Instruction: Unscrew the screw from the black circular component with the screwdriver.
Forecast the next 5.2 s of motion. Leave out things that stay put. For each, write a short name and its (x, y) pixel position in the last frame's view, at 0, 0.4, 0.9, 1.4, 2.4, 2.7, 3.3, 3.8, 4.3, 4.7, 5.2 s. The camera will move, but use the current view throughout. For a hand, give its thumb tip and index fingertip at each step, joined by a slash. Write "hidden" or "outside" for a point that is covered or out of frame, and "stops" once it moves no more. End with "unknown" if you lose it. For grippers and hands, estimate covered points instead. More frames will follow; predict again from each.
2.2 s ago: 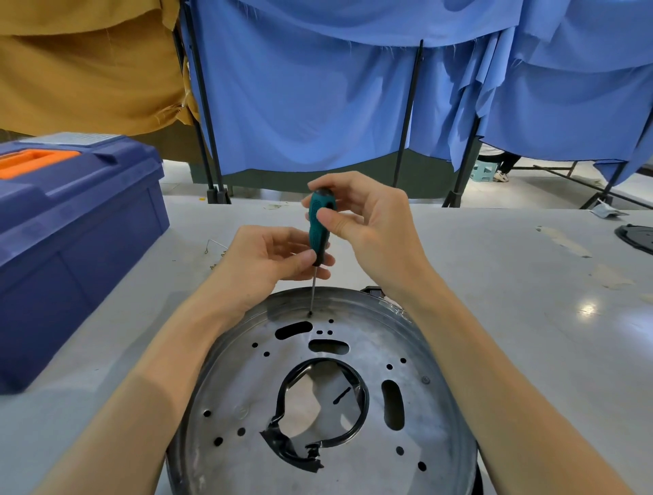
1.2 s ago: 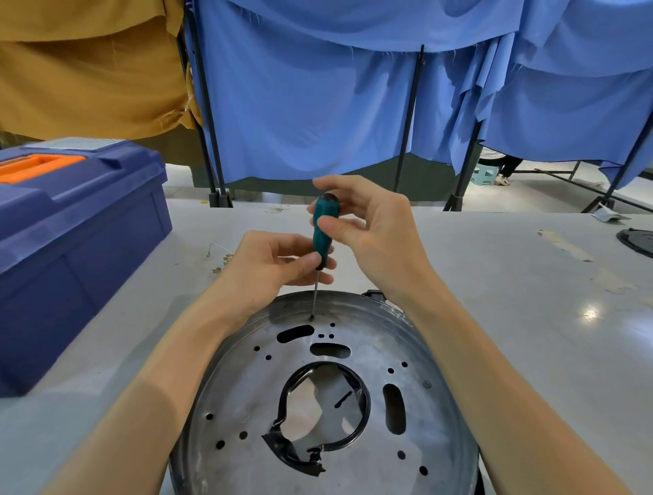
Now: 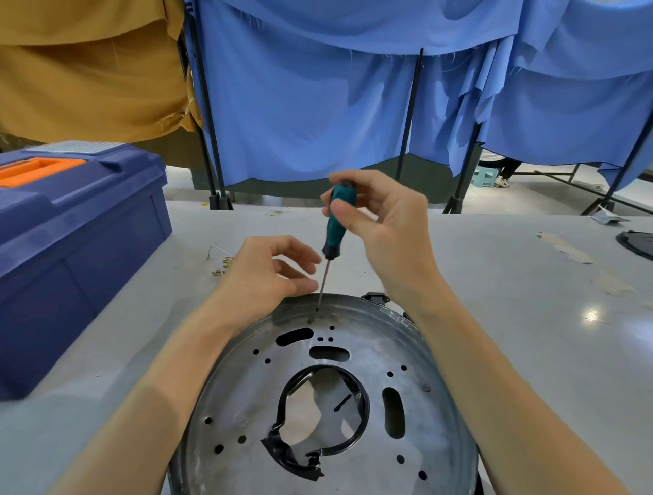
teal-handled screwdriver: (333, 241) (376, 221) (353, 289) (353, 290) (353, 290) (352, 289) (354, 290) (369, 252) (397, 272) (419, 288) (446, 308)
small metal screw: (317, 309) (333, 316) hidden hidden hidden hidden hidden (333, 257) (448, 288) (451, 305) hidden
left hand: (318, 286)/(319, 262) (311, 306)/(319, 292) (306, 313)/(319, 306) (310, 310)/(315, 308) (309, 306)/(306, 303) (307, 305)/(308, 302) (311, 289)/(315, 286) (331, 262)/(328, 242) (301, 300)/(317, 291) (300, 299)/(318, 290) (275, 296)/(300, 283)
right hand: (333, 208)/(333, 182) (348, 232)/(340, 229) (348, 325)/(334, 316) (349, 322)/(335, 318) (350, 313)/(335, 318) (353, 312)/(335, 318) (344, 318)/(334, 316) (334, 269)/(343, 280) (460, 295)/(462, 298) (454, 291)/(463, 301) (398, 343)/(407, 320)

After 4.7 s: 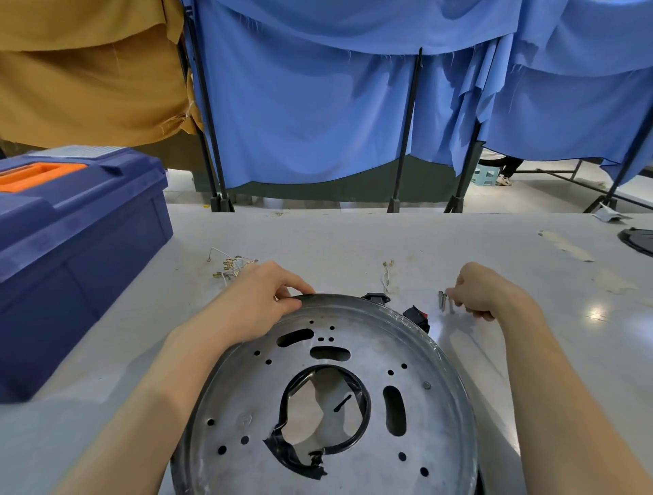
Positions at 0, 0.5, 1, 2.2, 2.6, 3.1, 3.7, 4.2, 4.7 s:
teal-handled screwdriver: (418, 288) (445, 307) (448, 301) (382, 282) (382, 225) (350, 251) (343, 254) (343, 258) (334, 257)
black circular component with perforated metal plate: (325, 409) (323, 399) (330, 394) (340, 401) (341, 401) (337, 401) (337, 401) (337, 401) (324, 412)
small metal screw: (426, 386) (426, 386) (426, 386) (426, 386) (426, 386) (426, 386) (426, 386) (314, 318) (313, 323)
left hand: (300, 300)/(318, 291) (275, 297)/(300, 284) (269, 311)/(278, 290) (295, 312)/(290, 313) (299, 296)/(306, 294) (295, 300)/(300, 290) (294, 300)/(301, 290) (294, 300)/(301, 289) (303, 301)/(317, 280)
right hand: (454, 291)/(464, 301) (398, 343)/(406, 320) (394, 319)/(391, 305) (368, 307)/(360, 297) (369, 185)/(368, 185) (343, 216)/(347, 214) (332, 234)/(345, 217) (331, 237)/(344, 221) (322, 231)/(314, 190)

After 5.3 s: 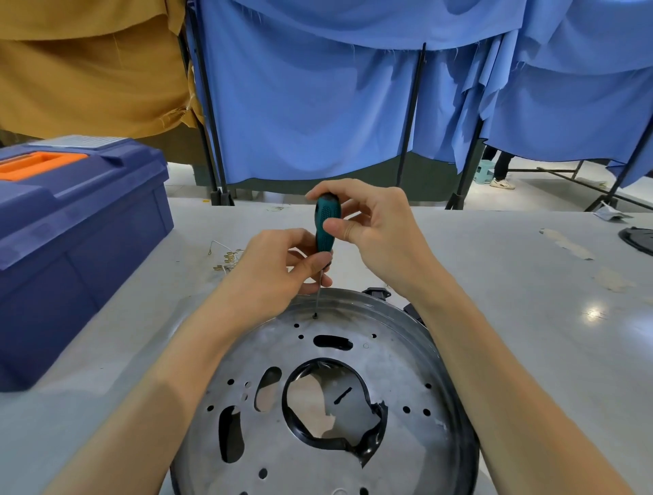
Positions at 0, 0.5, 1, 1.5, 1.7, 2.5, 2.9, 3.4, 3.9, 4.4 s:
right hand: (326, 224)/(308, 197) (309, 218)/(308, 187) (309, 220)/(302, 191) (314, 217)/(313, 179) (319, 217)/(313, 196) (323, 224)/(306, 189) (319, 219)/(306, 186) (320, 227)/(303, 186) (319, 221)/(303, 191) (318, 220)/(301, 196)

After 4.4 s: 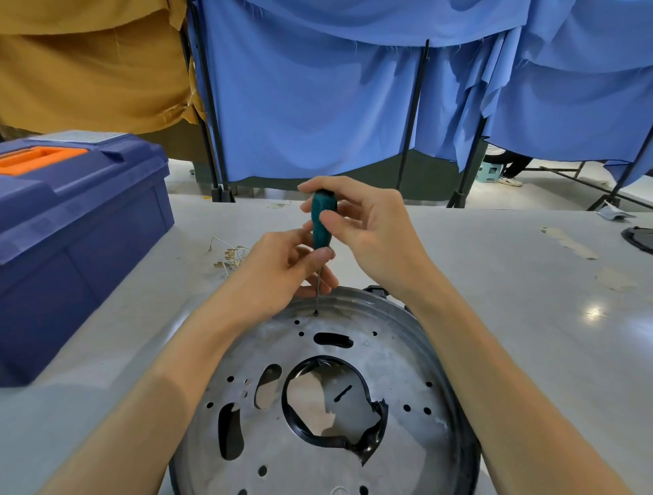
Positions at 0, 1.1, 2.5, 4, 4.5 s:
left hand: (330, 251)/(332, 255) (337, 258)/(323, 258) (332, 251)/(331, 249) (337, 252)/(327, 249) (341, 259)/(328, 250)
right hand: (320, 216)/(303, 192) (303, 219)/(299, 188) (308, 215)/(301, 185) (313, 219)/(298, 192) (297, 221)/(294, 191)

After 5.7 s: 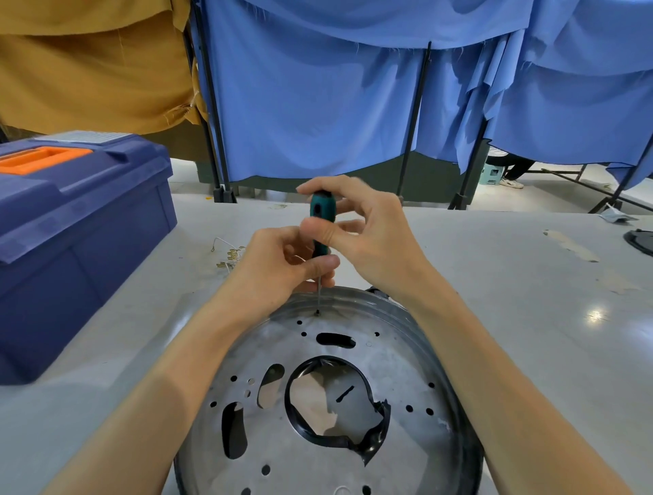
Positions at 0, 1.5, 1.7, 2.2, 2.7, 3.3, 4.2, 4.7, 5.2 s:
left hand: (336, 260)/(331, 253) (337, 264)/(325, 248) (329, 259)/(332, 252) (327, 256)/(332, 248) (337, 269)/(323, 249) (317, 257)/(323, 247) (333, 268)/(326, 248) (323, 259)/(326, 252) (334, 264)/(326, 246)
right hand: (307, 219)/(301, 191) (307, 219)/(303, 187) (323, 220)/(311, 187) (319, 216)/(311, 189) (308, 222)/(302, 184) (314, 218)/(315, 193) (304, 223)/(308, 188) (321, 220)/(315, 191) (302, 224)/(304, 192)

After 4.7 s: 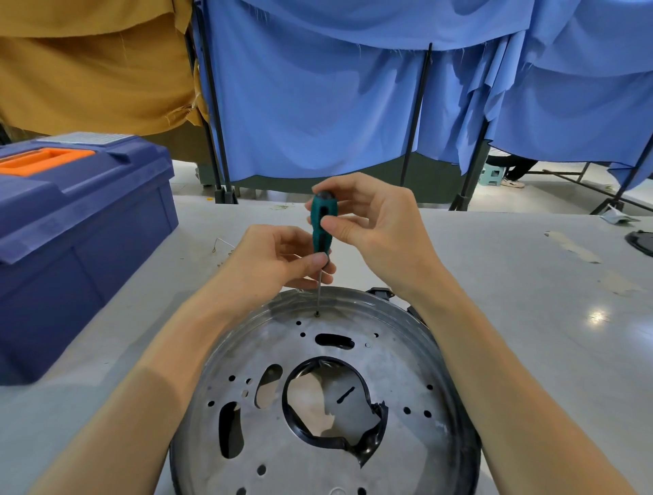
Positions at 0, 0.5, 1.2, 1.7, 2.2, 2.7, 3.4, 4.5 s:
left hand: (323, 260)/(327, 253) (335, 265)/(326, 247) (330, 266)/(320, 251) (326, 264)/(332, 248) (325, 265)/(326, 254) (332, 269)/(325, 250) (332, 270)/(326, 251) (330, 265)/(326, 246)
right hand: (321, 221)/(316, 192) (303, 225)/(305, 193) (309, 220)/(309, 194) (312, 221)/(307, 187) (321, 219)/(320, 192) (307, 219)/(306, 196) (307, 221)/(305, 194) (309, 217)/(304, 186)

